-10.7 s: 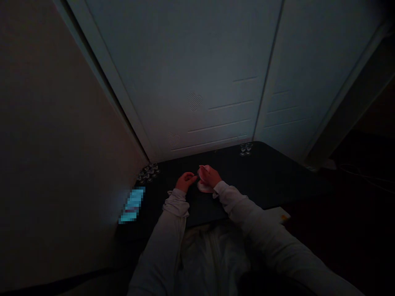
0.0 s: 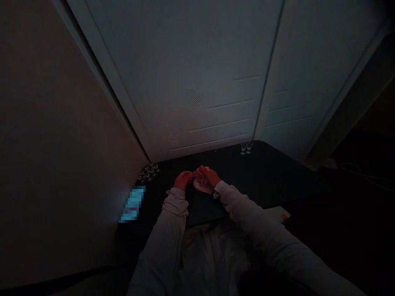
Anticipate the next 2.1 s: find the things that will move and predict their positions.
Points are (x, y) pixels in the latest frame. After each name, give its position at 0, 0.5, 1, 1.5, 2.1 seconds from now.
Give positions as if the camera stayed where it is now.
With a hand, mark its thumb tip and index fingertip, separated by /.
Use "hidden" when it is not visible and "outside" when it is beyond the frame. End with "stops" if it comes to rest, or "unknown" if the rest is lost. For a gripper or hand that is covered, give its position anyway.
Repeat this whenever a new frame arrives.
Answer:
right hand: (201, 167)/(197, 172) (201, 166)/(197, 172) (196, 174)/(195, 175) (196, 179)/(194, 173) (197, 176)/(198, 169)

